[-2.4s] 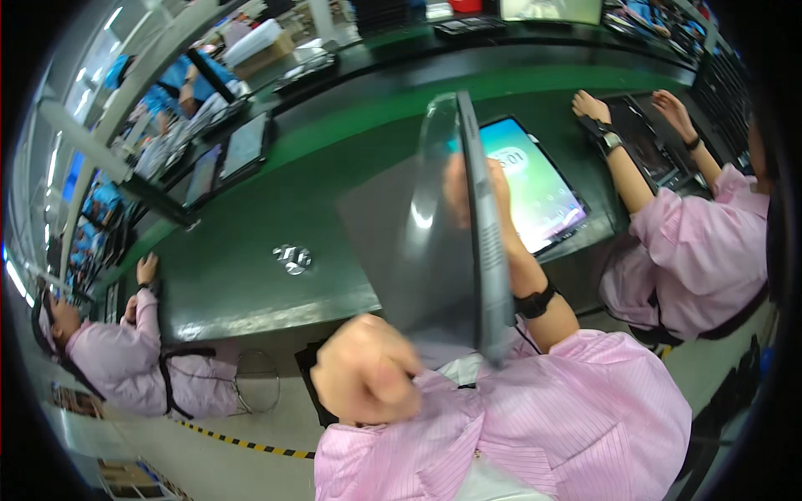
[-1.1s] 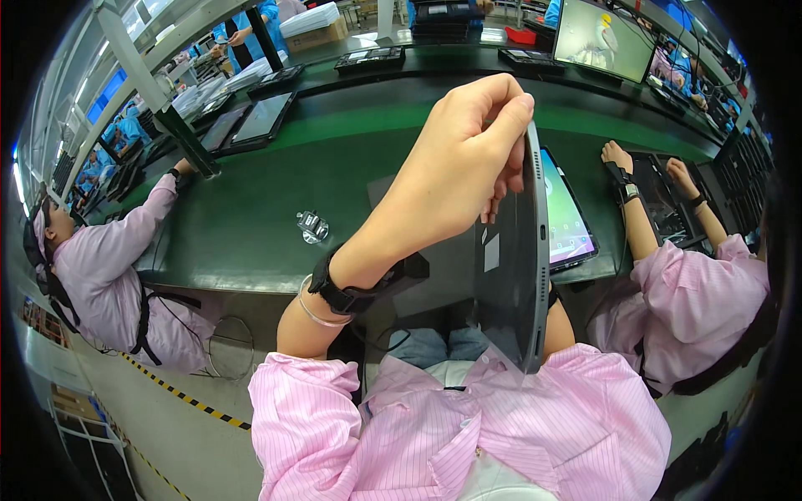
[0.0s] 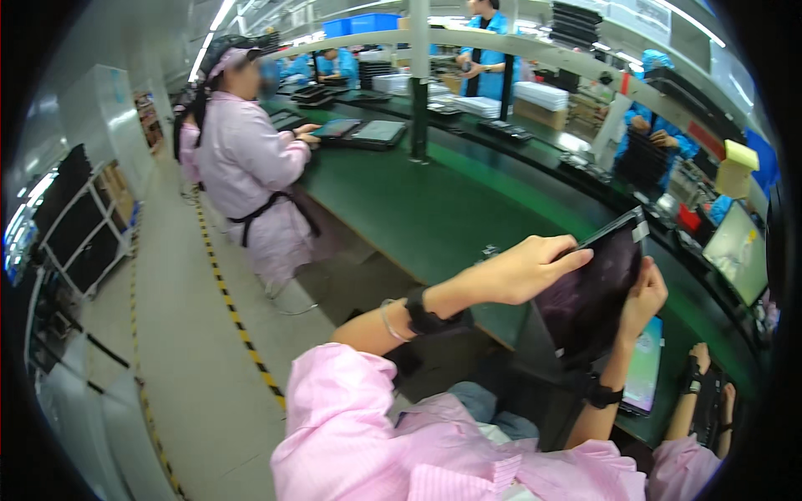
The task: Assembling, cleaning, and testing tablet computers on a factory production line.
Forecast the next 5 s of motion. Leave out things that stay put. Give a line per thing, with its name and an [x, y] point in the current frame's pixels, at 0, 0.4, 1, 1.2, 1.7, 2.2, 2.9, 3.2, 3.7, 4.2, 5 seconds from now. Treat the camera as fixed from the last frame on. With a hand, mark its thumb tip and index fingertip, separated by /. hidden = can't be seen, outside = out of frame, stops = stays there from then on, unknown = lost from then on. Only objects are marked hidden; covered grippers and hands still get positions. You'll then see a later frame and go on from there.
gray tablet with dark screen and protective film: [591, 294] [526, 270] [506, 269] [506, 277] [503, 319] [550, 308] [542, 317] [506, 311] [491, 319] [496, 309] [481, 319]
left hand: [588, 255]/[569, 266] [443, 197]/[462, 230] [407, 183]/[431, 202] [407, 177]/[432, 197] [502, 184]/[507, 225] [538, 168]/[540, 202] [527, 174]/[534, 205] [512, 176]/[513, 198] [498, 186]/[509, 187] [502, 192]/[515, 192] [489, 212]/[500, 213]
right hand: [647, 256]/[642, 287] [545, 294]/[570, 273] [589, 339]/[604, 323] [583, 341]/[594, 331] [606, 282]/[601, 289] [621, 296]/[613, 303] [620, 298]/[613, 306] [622, 276]/[616, 283] [608, 224]/[604, 233] [604, 223]/[598, 233] [588, 239]/[584, 248]

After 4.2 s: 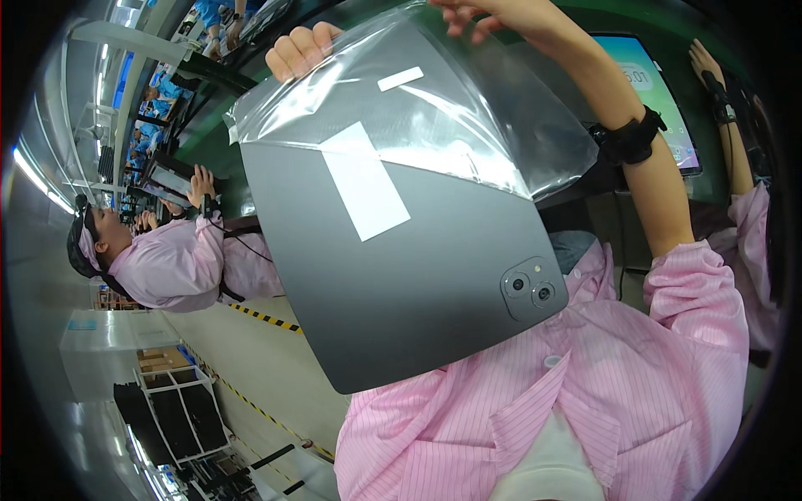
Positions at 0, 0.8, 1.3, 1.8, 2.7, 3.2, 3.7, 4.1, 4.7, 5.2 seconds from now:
gray tablet with dark screen and protective film: [391, 213] [391, 231] [403, 213] [355, 196] [398, 215] [399, 221] [394, 222] [414, 231] [421, 203] [427, 201]
left hand: [274, 100]/[284, 84] [287, 129]/[298, 117] [294, 112]/[315, 102] [235, 115]/[276, 130] [273, 156]/[287, 146] [281, 157]/[293, 149] [285, 163]/[296, 156] [301, 164]/[311, 156] [275, 124]/[278, 112] [298, 118]/[304, 111]
right hand: outside/[441, 7] [433, 25]/[442, 38] [452, 12]/[462, 29] [578, 289]/[582, 279] [548, 213]/[495, 182] [539, 244]/[492, 227] [539, 256]/[487, 233] [528, 213]/[524, 204] [472, 162]/[469, 138] [475, 150]/[471, 131]

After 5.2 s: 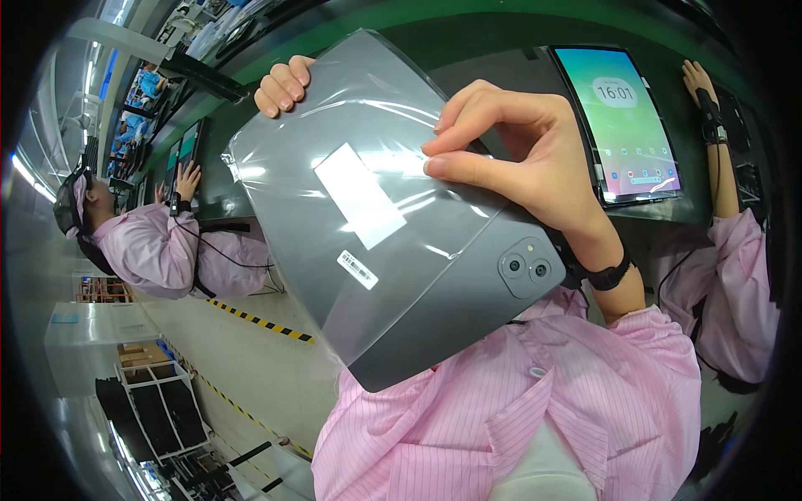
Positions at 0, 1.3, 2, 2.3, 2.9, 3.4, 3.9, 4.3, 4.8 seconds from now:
gray tablet with dark screen and protective film: [388, 219] [500, 160] [500, 166] [502, 169] [501, 186] [502, 181] [450, 134] [494, 256] [494, 242]
left hand: [266, 125]/[271, 119] [387, 229]/[384, 182] [410, 194]/[425, 196] [438, 206]/[453, 202] [436, 204]/[457, 198] [431, 197]/[451, 194] [368, 233]/[381, 216] [409, 286]/[387, 242] [407, 273]/[394, 250]
right hand: [437, 172]/[434, 152] [568, 89]/[536, 87] [595, 110]/[580, 156] [583, 98]/[576, 160] [571, 58]/[565, 107] [575, 50]/[567, 103] [648, 98]/[581, 87] [670, 144]/[576, 161] [612, 142]/[570, 151]

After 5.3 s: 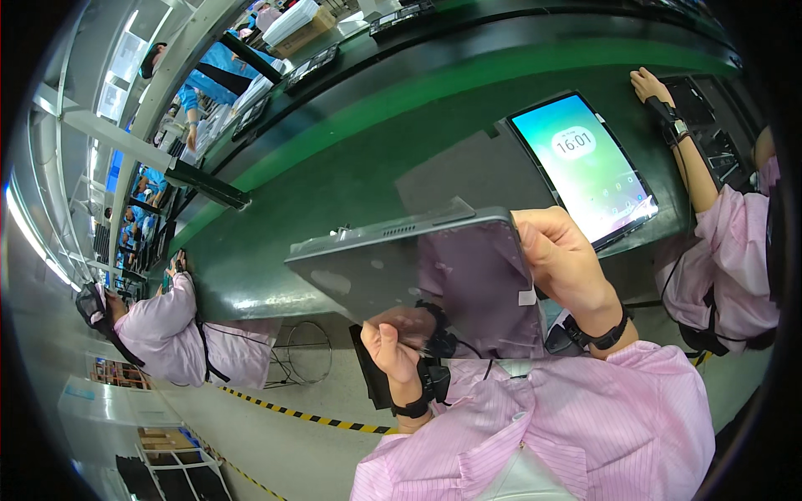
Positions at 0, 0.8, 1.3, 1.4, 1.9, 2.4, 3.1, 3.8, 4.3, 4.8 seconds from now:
gray tablet with dark screen and protective film: [432, 278] [450, 278] [464, 246] [460, 237] [474, 219] stops
gray tablet with lit screen and protective film: [583, 168] [583, 168] [583, 168] [583, 168] [595, 170] [579, 168] [552, 234] [633, 240] [640, 234] [631, 231]
left hand: [375, 328]/[391, 314] [393, 315]/[410, 298] [407, 279]/[418, 273] [403, 261]/[414, 251] [420, 220]/[381, 193] [441, 205]/[450, 174] [476, 387]/[478, 367] [506, 316]/[497, 337] [515, 336]/[501, 355] [500, 320]/[480, 338]
right hand: [514, 230]/[463, 238] [531, 205]/[498, 232] [550, 163]/[527, 159] [583, 159]/[585, 143] [621, 167]/[640, 170] [649, 174]/[654, 162] [587, 161]/[572, 193] [509, 198]/[531, 259] [504, 197]/[541, 258] [504, 184]/[536, 243]

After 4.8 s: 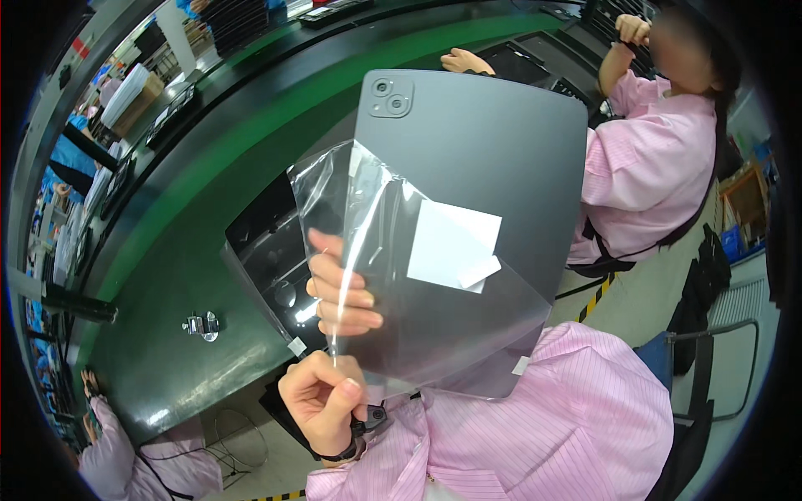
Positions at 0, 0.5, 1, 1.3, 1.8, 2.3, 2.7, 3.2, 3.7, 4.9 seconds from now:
gray tablet with lit screen and protective film: [461, 232] [433, 290] [356, 348] [310, 322] [217, 417] [226, 420] [262, 377] [267, 369] [266, 410] [267, 370]
left hand: [352, 375]/[346, 395] [420, 481]/[397, 478] [253, 295]/[287, 315] [181, 355]/[223, 319] [112, 415]/[146, 388] [116, 410]/[146, 392] [102, 356]/[151, 359] [104, 331]/[154, 338] [126, 386]/[129, 377] [112, 329]/[142, 337]
right hand: [313, 231]/[362, 281] [456, 128]/[457, 183] [428, 149]/[427, 199] [422, 141]/[424, 183] [336, 365]/[279, 362] [336, 365]/[329, 369] [287, 245]/[283, 255] [295, 249]/[293, 258] [172, 289]/[185, 279] [203, 235]/[207, 241]

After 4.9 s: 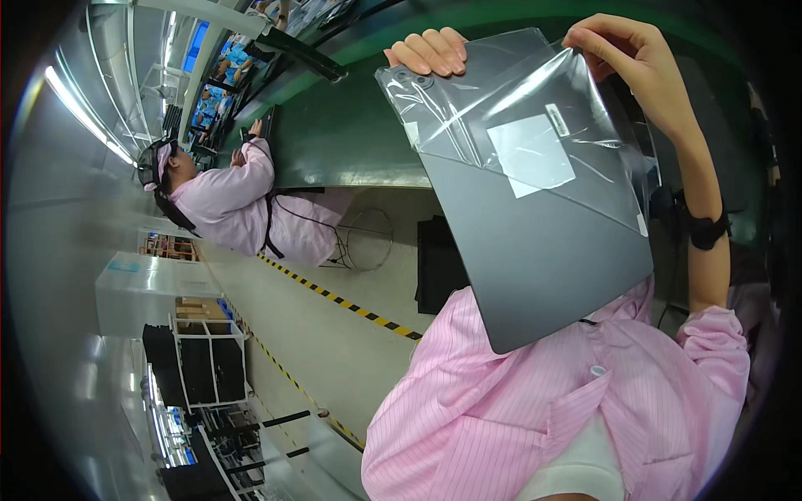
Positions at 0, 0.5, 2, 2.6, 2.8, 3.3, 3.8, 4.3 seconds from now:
gray tablet with lit screen and protective film: [533, 188] [521, 203] [670, 160] [685, 131] stops
left hand: [380, 53]/[421, 73] [348, 121]/[388, 126] [549, 96]/[535, 65] [573, 141]/[574, 108] [611, 199]/[597, 146] [587, 222]/[579, 178] [590, 212]/[560, 146] [585, 204]/[553, 147]
right hand: [580, 35]/[572, 44] [604, 382]/[606, 324] [723, 227]/[718, 216] [718, 277]/[711, 282] [728, 215]/[737, 187] [661, 142]/[658, 92] [652, 171]/[633, 113] [657, 130]/[656, 103]

